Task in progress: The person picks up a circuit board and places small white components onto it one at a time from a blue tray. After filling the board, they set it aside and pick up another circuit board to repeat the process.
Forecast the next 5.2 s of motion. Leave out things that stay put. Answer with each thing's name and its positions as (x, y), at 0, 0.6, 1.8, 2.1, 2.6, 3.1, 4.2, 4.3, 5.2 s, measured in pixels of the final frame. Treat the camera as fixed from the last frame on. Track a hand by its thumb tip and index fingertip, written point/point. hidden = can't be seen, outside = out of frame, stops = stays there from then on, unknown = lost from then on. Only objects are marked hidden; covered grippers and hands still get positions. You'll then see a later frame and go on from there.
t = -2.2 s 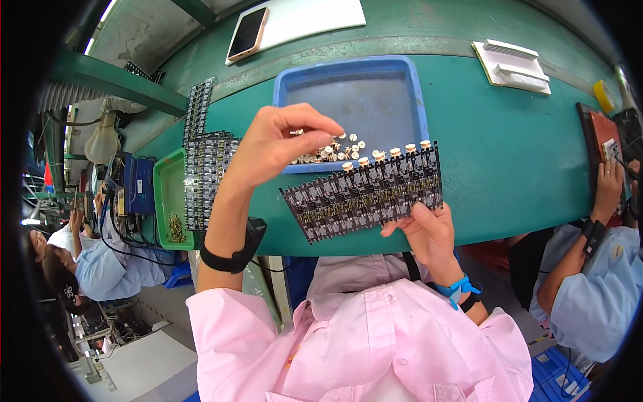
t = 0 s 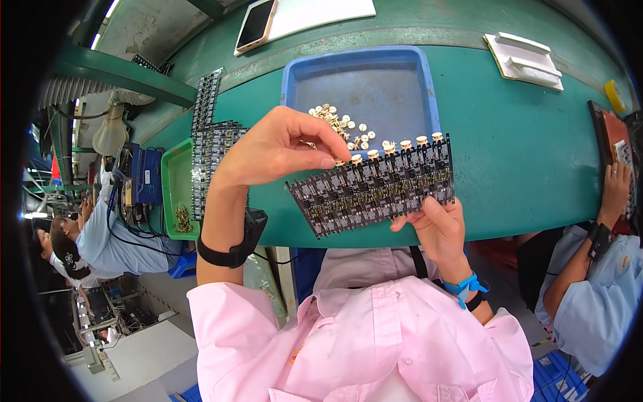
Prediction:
black circuit board panel: hidden (373, 187) (377, 187) (381, 185) (380, 183) (381, 185) (394, 178) (394, 178) (387, 178)
small white round component: (339, 162) (341, 162) (346, 161) (350, 157) (349, 158) (351, 156) (369, 145) (370, 145) (361, 147)
small white round component: hidden hidden hidden hidden hidden hidden (335, 113) (335, 113) (331, 141)
left hand: (334, 168)/(345, 156) (339, 162)/(341, 158) (342, 163)/(343, 157) (347, 163)/(346, 155) (346, 158)/(348, 152) (344, 152)/(349, 150) (338, 125)/(337, 107) (339, 123)/(337, 106) (326, 144)/(335, 136)

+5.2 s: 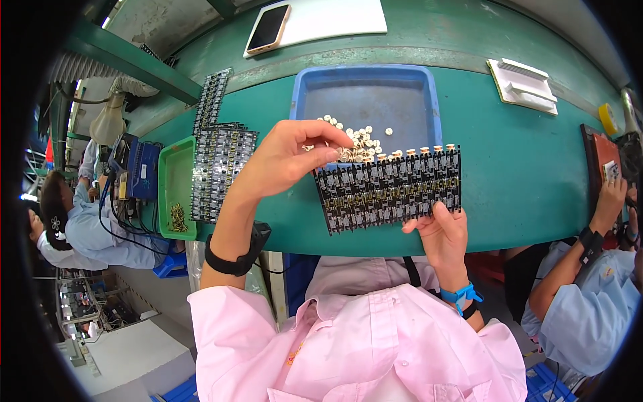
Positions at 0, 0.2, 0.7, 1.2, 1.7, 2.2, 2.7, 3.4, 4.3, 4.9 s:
small white round component: (343, 152) (347, 153) (350, 160) (350, 163) (355, 163) (358, 161) hidden hidden hidden hidden
left hand: (338, 154)/(347, 147) (340, 153)/(349, 148) (345, 160)/(350, 157) (347, 161)/(352, 161) (352, 163)/(354, 161) (352, 163)/(354, 159) (337, 147)/(345, 143) (320, 112)/(317, 108) (298, 139)/(306, 133) (301, 144)/(314, 132)

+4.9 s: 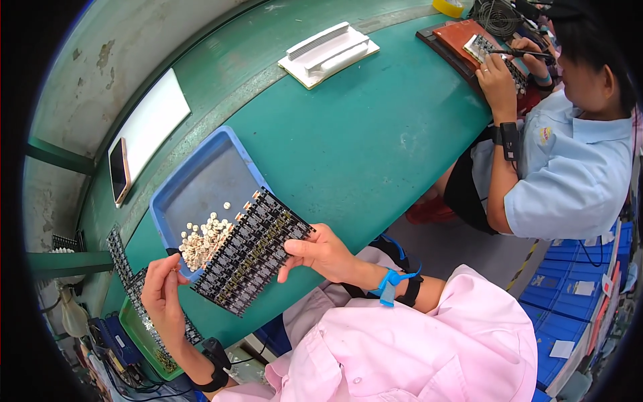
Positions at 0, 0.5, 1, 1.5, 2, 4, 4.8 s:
small white round component: hidden (191, 266) (199, 267) (202, 269) stops
left hand: (174, 272)/(175, 257) (186, 271)/(187, 259) (196, 272)/(198, 260) (199, 274)/(203, 262) stops
right hand: (290, 246)/(275, 242) (302, 236)/(285, 230) (302, 235)/(286, 239) (301, 235)/(286, 230) unknown

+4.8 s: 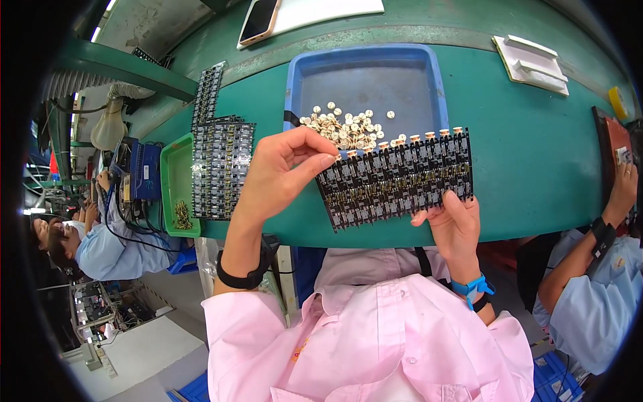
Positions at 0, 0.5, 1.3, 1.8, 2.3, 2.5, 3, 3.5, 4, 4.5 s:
small white round component: hidden hidden hidden hidden (324, 155) (317, 155) (318, 159) (317, 165) stops
left hand: (331, 161)/(333, 151) (319, 151)/(326, 146) (319, 97)/(319, 91) (295, 137)/(305, 133) (315, 155)/(324, 150) (312, 157)/(319, 151) (311, 163)/(320, 156) (312, 168)/(319, 160) (314, 166)/(317, 158) (313, 169)/(314, 157)
right hand: (451, 192)/(439, 174) (452, 191)/(439, 174) (436, 194)/(422, 178) (440, 189)/(429, 176) (451, 194)/(438, 178) (451, 193)/(436, 178) (451, 193)/(436, 176) (449, 193)/(435, 178) (451, 196)/(436, 187) (452, 196)/(435, 189)

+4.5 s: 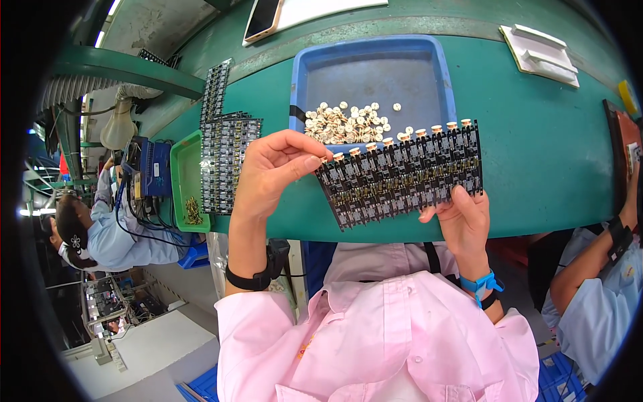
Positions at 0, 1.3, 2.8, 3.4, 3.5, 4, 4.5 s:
black circuit board panel: (402, 175) (406, 166) (516, 298) (510, 312) (507, 309) (505, 315) (511, 274)
left hand: (318, 162)/(320, 150) (317, 172)/(318, 161) (479, 240)/(478, 231) (483, 253)/(487, 247) (483, 250)/(487, 245) (483, 255)/(489, 252) (457, 209)/(462, 202)
right hand: (462, 188)/(445, 182) (456, 183)/(439, 176) (510, 351)/(516, 341) (501, 355)/(501, 353) (499, 355)/(500, 352) (497, 357)/(497, 355) (514, 334)/(516, 330)

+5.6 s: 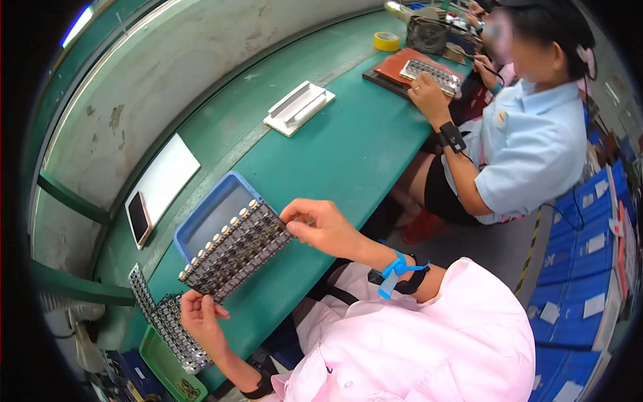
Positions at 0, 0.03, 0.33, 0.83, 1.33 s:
black circuit board panel: (237, 251) (237, 251) (204, 249) (190, 209) (200, 203)
left hand: (206, 296)/(205, 294) (206, 297)/(204, 295) (181, 288)/(180, 290) (171, 242)/(169, 244) (181, 234)/(179, 235)
right hand: (293, 226)/(288, 221) (292, 227)/(285, 222) (308, 217)/(302, 216) (315, 233)/(315, 236) (313, 233)/(313, 235)

